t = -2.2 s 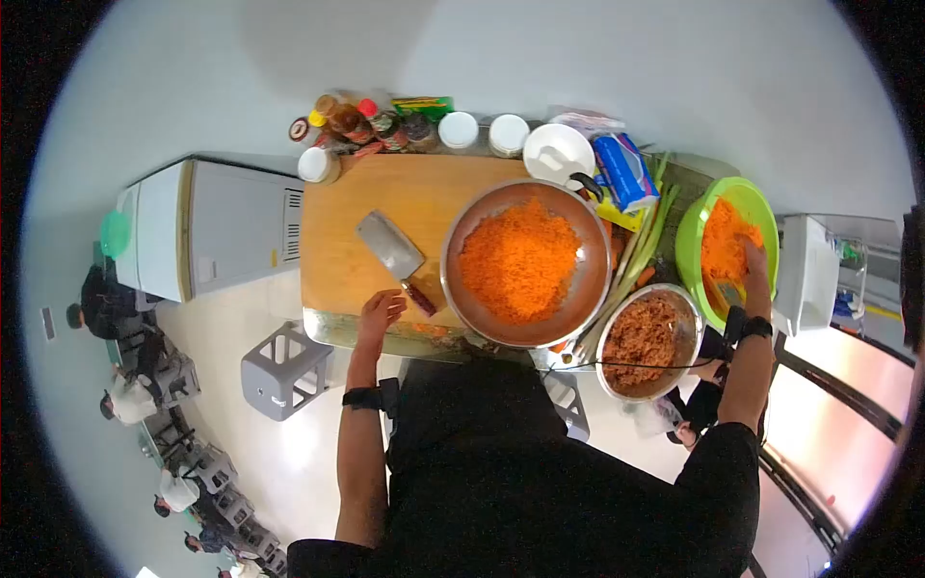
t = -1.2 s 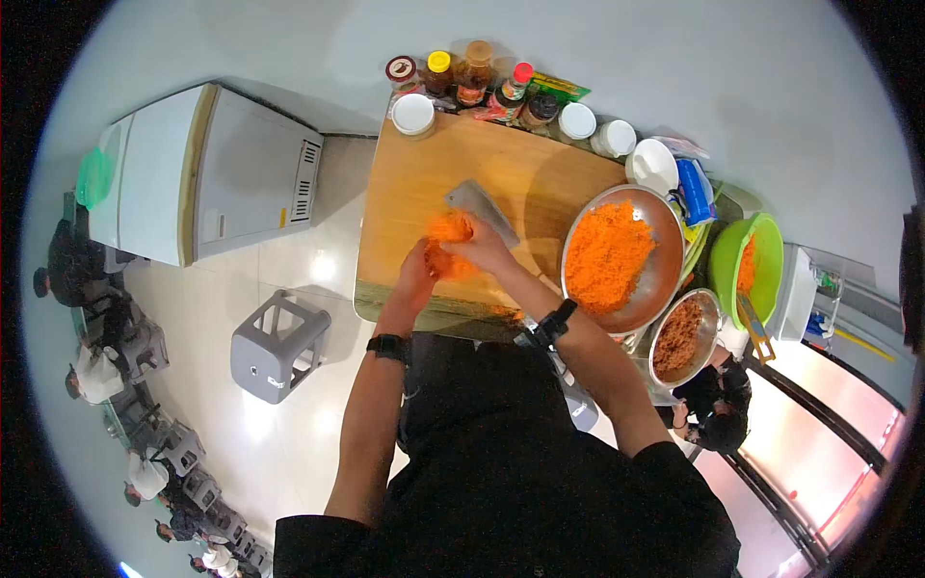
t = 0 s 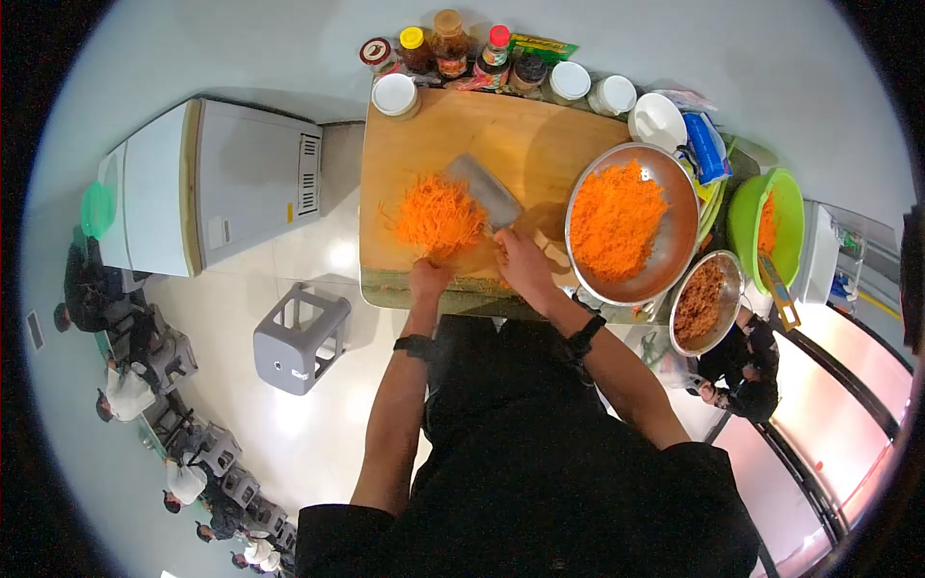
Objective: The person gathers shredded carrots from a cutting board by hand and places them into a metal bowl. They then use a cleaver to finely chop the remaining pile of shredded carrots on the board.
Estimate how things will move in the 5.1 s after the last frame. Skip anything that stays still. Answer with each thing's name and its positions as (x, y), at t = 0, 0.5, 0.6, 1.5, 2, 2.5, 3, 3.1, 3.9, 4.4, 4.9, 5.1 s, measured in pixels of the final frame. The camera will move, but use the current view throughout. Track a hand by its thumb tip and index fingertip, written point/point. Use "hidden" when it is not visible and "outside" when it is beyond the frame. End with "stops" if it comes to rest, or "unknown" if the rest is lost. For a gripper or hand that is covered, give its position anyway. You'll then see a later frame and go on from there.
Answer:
bunch of shredded carrot: (438, 215) (438, 215) (438, 215) (480, 178) (478, 191) (468, 190) stops
bunch of shredded carrot: hidden hidden hidden hidden hidden hidden hidden hidden (752, 198) (755, 199) (762, 207) (766, 221)
left hand: (448, 267)/(439, 265) (404, 243)/(408, 238) (380, 236)/(384, 228) (462, 187)/(449, 162) (469, 209)/(467, 203) (491, 223)/(485, 194) stops
right hand: (502, 252)/(503, 239) (451, 277)/(443, 256) (420, 272)/(406, 251) (479, 213)/(484, 201) (574, 219)/(577, 209) (755, 237)/(767, 223) (741, 220)/(764, 202) (742, 217)/(764, 203) (741, 201)/(750, 181) (728, 196)/(736, 176) (760, 215)/(768, 201) (761, 226)/(770, 212)

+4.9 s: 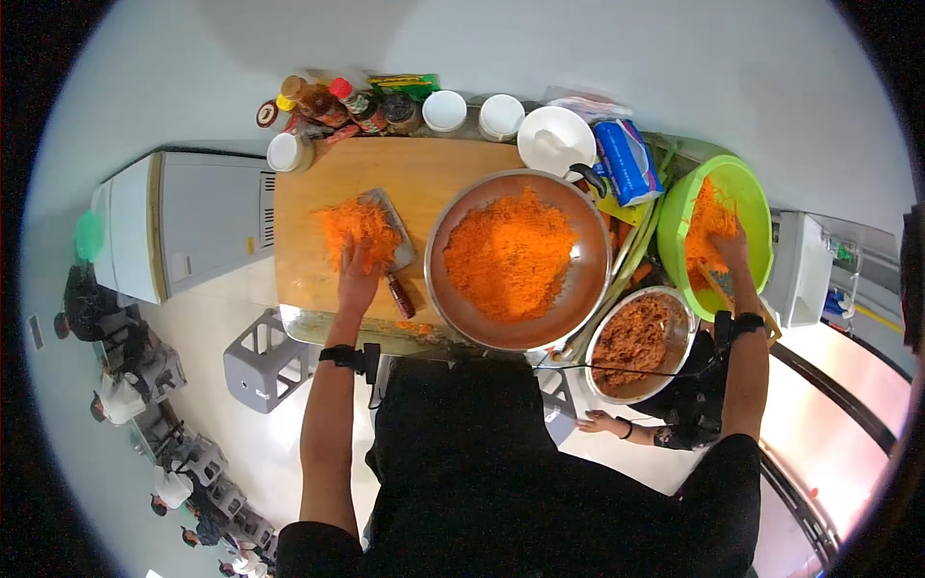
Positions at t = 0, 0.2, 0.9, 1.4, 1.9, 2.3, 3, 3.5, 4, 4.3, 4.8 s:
large metal bowl of chopped carrot: (517, 260) (517, 260) (517, 260) (517, 260) (517, 260) (517, 260) (517, 260) (517, 260) (514, 267) (493, 284) (493, 284)
bunch of shredded carrot: (717, 225) (723, 242) (374, 265) (332, 255) hidden hidden hidden hidden hidden hidden hidden
left hand: (374, 262)/(366, 239) (365, 263)/(359, 240) (329, 265)/(330, 257) (340, 263)/(343, 250) (317, 261)/(321, 251) (330, 271)/(333, 265) (347, 279)/(346, 274) (346, 281)/(345, 275) (340, 291)/(342, 285) (351, 301)/(355, 298) (321, 292)/(327, 289)
right hand: (714, 235)/(726, 217) (716, 248)/(728, 230) (372, 290)/(371, 236) (341, 277)/(328, 241) (327, 273)/(321, 260) (334, 291)/(325, 279) (338, 302)/(339, 291) (408, 327)/(393, 314) (526, 346)/(516, 343) (388, 317)/(375, 315) (346, 291)/(337, 283)

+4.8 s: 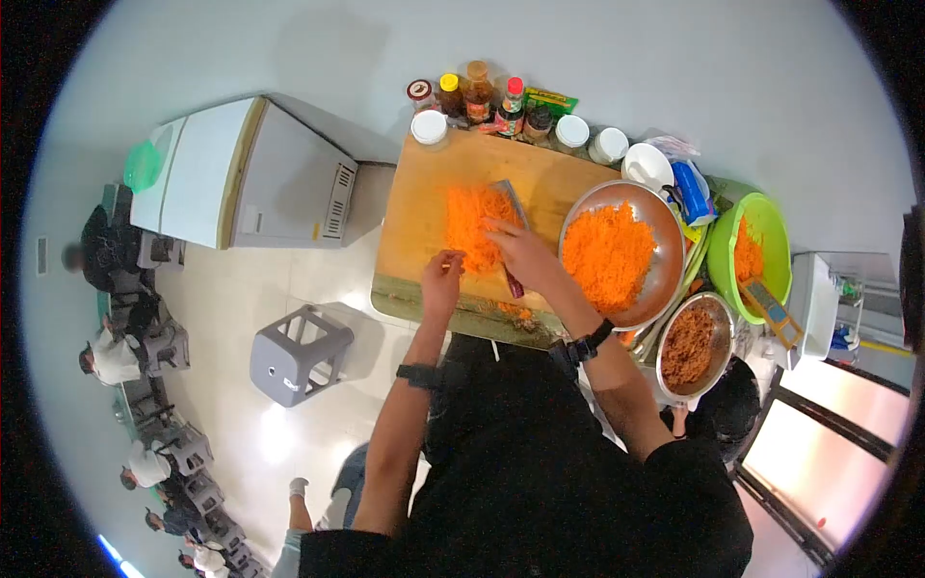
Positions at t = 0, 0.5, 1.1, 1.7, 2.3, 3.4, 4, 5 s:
cleaver with dark red handle: (512, 211) (512, 211) (512, 211) (512, 211) (512, 211) (515, 222) (548, 220) (539, 213)
large metal bowl of chopped carrot: (622, 256) (625, 256) (621, 259) (507, 232) (215, 185) (184, 155) stops
left hand: (457, 251)/(460, 252) (485, 258)/(480, 254) (482, 272)/(482, 273) (428, 286)/(432, 285) (355, 284)/(362, 281) (425, 263)/(430, 258) (474, 262)/(473, 263) (445, 254)/(444, 252)
right hand: (501, 246)/(491, 238) (632, 306)/(626, 307) (614, 319)/(608, 311) (573, 293)/(572, 298) (236, 187)/(237, 196) (502, 268)/(514, 258) (561, 259)/(570, 256) (544, 256)/(556, 266)

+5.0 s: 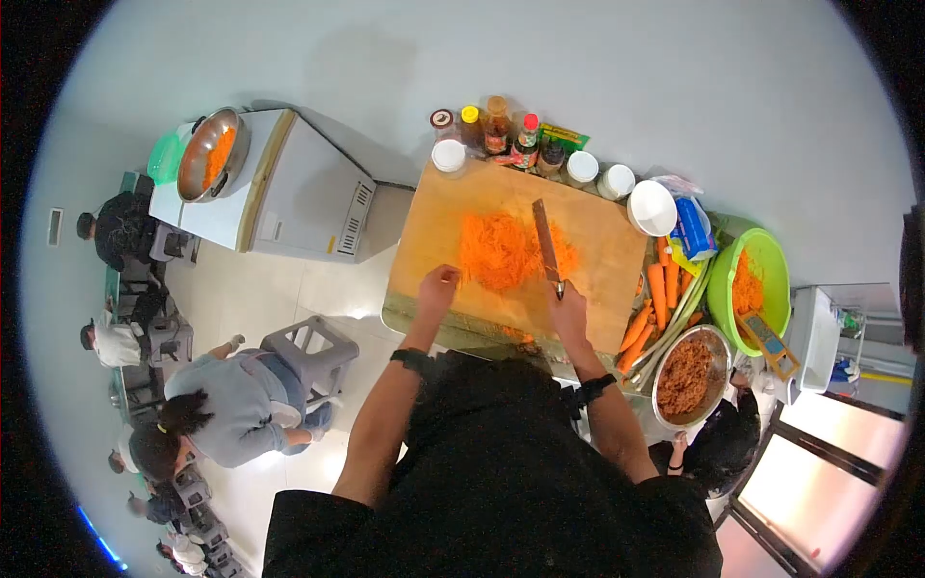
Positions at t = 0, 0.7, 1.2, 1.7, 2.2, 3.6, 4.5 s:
cleaver with dark red handle: (546, 243) (560, 237) (507, 247) (470, 293) (511, 263) (631, 258) (548, 245)
left hand: (456, 277)/(455, 274) (512, 273)/(526, 254) (459, 235)/(463, 228) (451, 242)/(452, 237) (450, 254)/(453, 249) (462, 226)/(469, 224) (466, 242)/(458, 257)
right hand: (548, 283)/(559, 294) (545, 284)/(549, 300) (508, 287)/(519, 285) (473, 306)/(480, 304) (526, 294)/(542, 299) (629, 288)/(636, 297) (552, 267)/(562, 258)

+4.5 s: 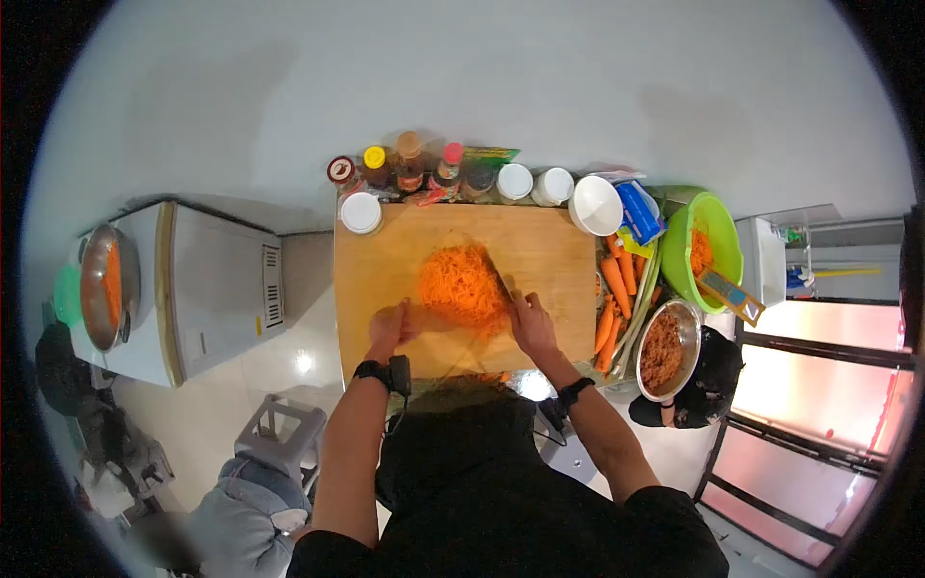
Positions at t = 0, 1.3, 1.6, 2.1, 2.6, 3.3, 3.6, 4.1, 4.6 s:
cleaver with dark red handle: (499, 279) (494, 280) (501, 281) (507, 281) (515, 284) (498, 264) (494, 253) (493, 286) (504, 287)
right hand: (513, 307)/(520, 294) (505, 311)/(511, 311) (509, 314)/(516, 313) (515, 318)/(518, 312) (525, 320)/(527, 315) (513, 285)/(503, 269) (508, 272)/(502, 256) (514, 328)/(512, 317) (519, 323)/(521, 316)

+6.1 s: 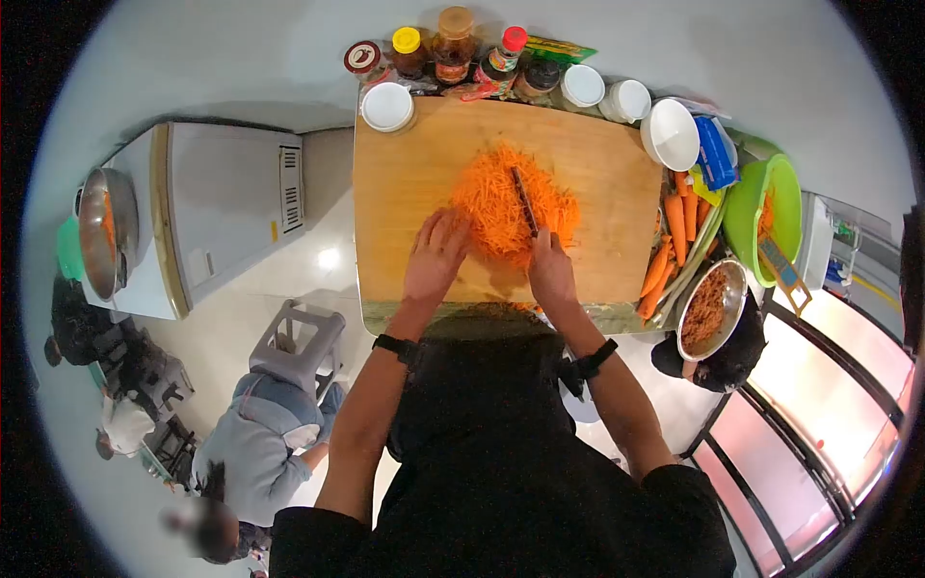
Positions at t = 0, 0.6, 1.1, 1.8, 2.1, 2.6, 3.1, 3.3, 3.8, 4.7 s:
cleaver with dark red handle: (523, 202) (535, 202) (525, 203) (527, 205) (530, 205) (548, 207) (562, 209) (565, 210) (573, 208) (512, 210)
left hand: (464, 248)/(467, 220) (422, 258)/(418, 270) (421, 244)/(418, 268) (423, 243)/(416, 263) stops
right hand: (538, 252)/(542, 241) (541, 249)/(548, 241) (534, 250)/(540, 244) (540, 247)/(547, 246) (545, 250)/(550, 246) (559, 247)/(564, 244) (567, 246)/(575, 243) (571, 245)/(579, 245) (577, 249)/(581, 246) (531, 257)/(537, 246)

